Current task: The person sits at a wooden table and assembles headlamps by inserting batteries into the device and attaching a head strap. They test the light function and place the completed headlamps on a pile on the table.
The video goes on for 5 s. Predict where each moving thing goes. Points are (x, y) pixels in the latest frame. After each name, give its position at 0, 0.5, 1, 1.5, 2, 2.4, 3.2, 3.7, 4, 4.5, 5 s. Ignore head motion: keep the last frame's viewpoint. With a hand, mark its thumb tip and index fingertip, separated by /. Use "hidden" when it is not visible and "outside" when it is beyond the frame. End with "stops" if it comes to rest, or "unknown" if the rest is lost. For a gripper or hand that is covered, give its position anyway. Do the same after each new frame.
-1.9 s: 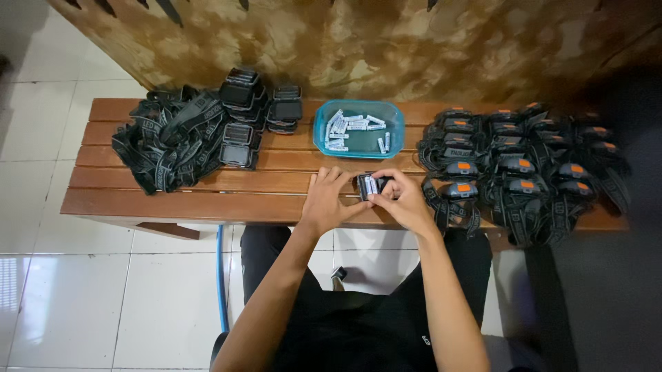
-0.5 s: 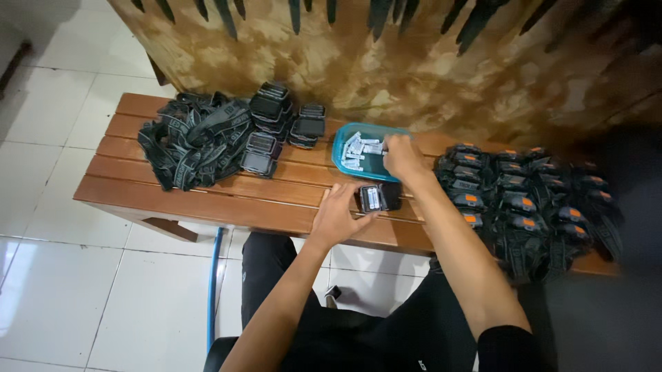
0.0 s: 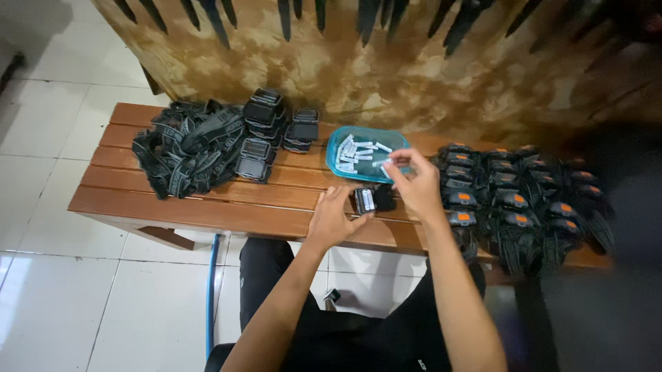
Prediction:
white AAA battery: (386, 170) (404, 197) (403, 199) (397, 201) (365, 200) (365, 200) hidden hidden hidden hidden hidden
left hand: (369, 220)/(360, 190) (373, 221)/(368, 190) (367, 217)/(367, 188) (368, 217)/(369, 186) (368, 218)/(368, 184) (364, 219)/(367, 185) (366, 218)/(363, 184) (366, 222)/(365, 184) (363, 220)/(365, 188) (365, 210)/(366, 187) (367, 206)/(367, 184)
right hand: (386, 166)/(389, 157) (409, 198)/(412, 191) (413, 199)/(417, 196) (406, 199)/(412, 191) (361, 197)/(363, 194) (362, 206)/(359, 195) (379, 201)/(391, 185) (364, 214)/(370, 196) (365, 210)/(372, 194) stops

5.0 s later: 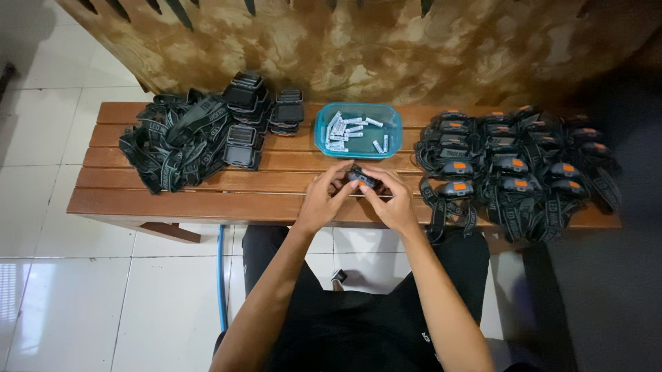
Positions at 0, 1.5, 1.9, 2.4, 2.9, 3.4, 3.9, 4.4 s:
left hand: (357, 184)/(356, 162) (357, 184)/(351, 169) (355, 179)/(357, 160) (362, 190)/(361, 170) (360, 188)/(357, 174) (362, 191)/(357, 174) (362, 192)/(357, 179) (359, 188)/(356, 180)
right hand: (361, 187)/(361, 172) (364, 182)/(358, 182) (364, 192)/(373, 156) (367, 188)/(373, 164) (369, 185)/(369, 168) (370, 188)/(368, 171) (368, 183)/(368, 172) (363, 181)/(358, 177)

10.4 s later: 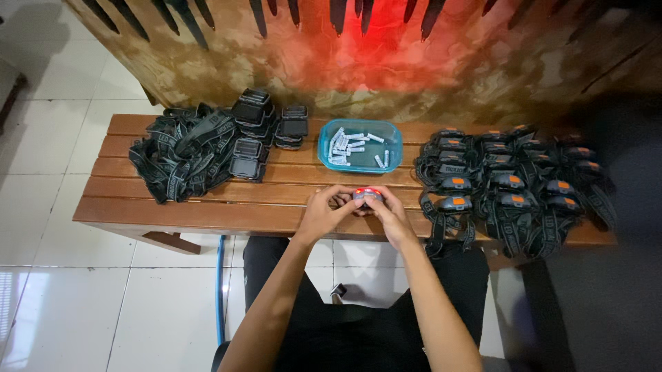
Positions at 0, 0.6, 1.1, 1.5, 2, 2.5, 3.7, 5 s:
left hand: (361, 204)/(358, 192) (351, 188)/(348, 203) (348, 197)/(353, 174) (355, 204)/(356, 180) (358, 205)/(354, 180) (355, 203)/(342, 175) (147, 116)/(138, 108) (185, 162)/(167, 150)
right hand: (364, 198)/(362, 188) (374, 193)/(369, 185) (374, 185)/(373, 176) (381, 185)/(377, 178) (381, 190)/(377, 178) (379, 191)/(382, 177) (379, 191)/(378, 186) (379, 192)/(376, 188)

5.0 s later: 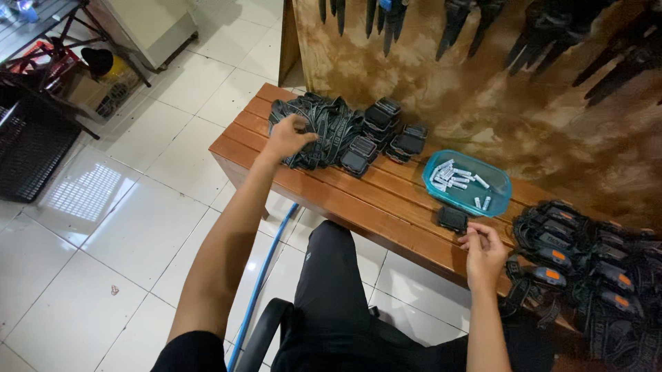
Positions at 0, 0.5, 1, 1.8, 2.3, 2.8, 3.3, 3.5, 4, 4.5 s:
black head strap with gray lettering: (308, 128) (329, 128) (383, 120) (527, 245) (516, 251) (503, 244) (473, 277) (472, 265) (471, 277) (481, 274)
left hand: (317, 135)/(306, 121) (336, 124)/(332, 127) (403, 59)/(401, 54) (525, 257)/(525, 234) (507, 238)/(519, 211) (461, 215)/(460, 202) (467, 247)/(484, 246) (464, 256)/(490, 250) (494, 294)/(504, 265) (471, 271)/(479, 249)
right hand: (472, 230)/(469, 225) (474, 230)/(473, 225) (491, 229)/(492, 225) (546, 253)/(557, 232) (516, 281)/(521, 256) (558, 283)/(566, 264) (491, 276)/(480, 270) (481, 283)/(483, 263) (487, 277)/(486, 263) (518, 281)/(528, 275)

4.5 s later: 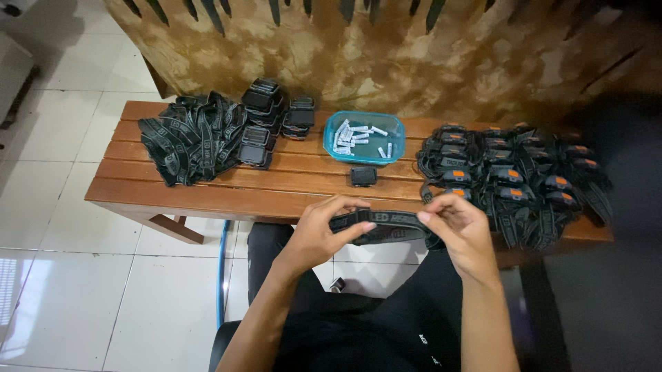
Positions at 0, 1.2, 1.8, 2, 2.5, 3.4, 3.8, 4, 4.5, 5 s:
black head strap with gray lettering: (385, 224) (388, 236) (374, 227) (378, 222) (381, 235) (394, 229) (385, 232) (360, 239) (380, 237) (395, 246)
left hand: (371, 227)/(372, 204) (372, 254)/(370, 247) (358, 222)/(350, 221) (349, 207)/(352, 216) (374, 227)/(368, 221) (358, 243)/(349, 209) (365, 235)/(365, 208) (373, 250)/(379, 221) (370, 242)/(367, 228) (370, 237)/(366, 233)
right hand: (420, 216)/(426, 207) (419, 226)/(421, 200) (388, 241)/(391, 217) (404, 224)/(404, 211) (419, 214)/(413, 204) (443, 232)/(447, 226) (418, 223)/(418, 200) (389, 255)/(386, 211) (389, 249)/(388, 221) (383, 253)/(378, 228)

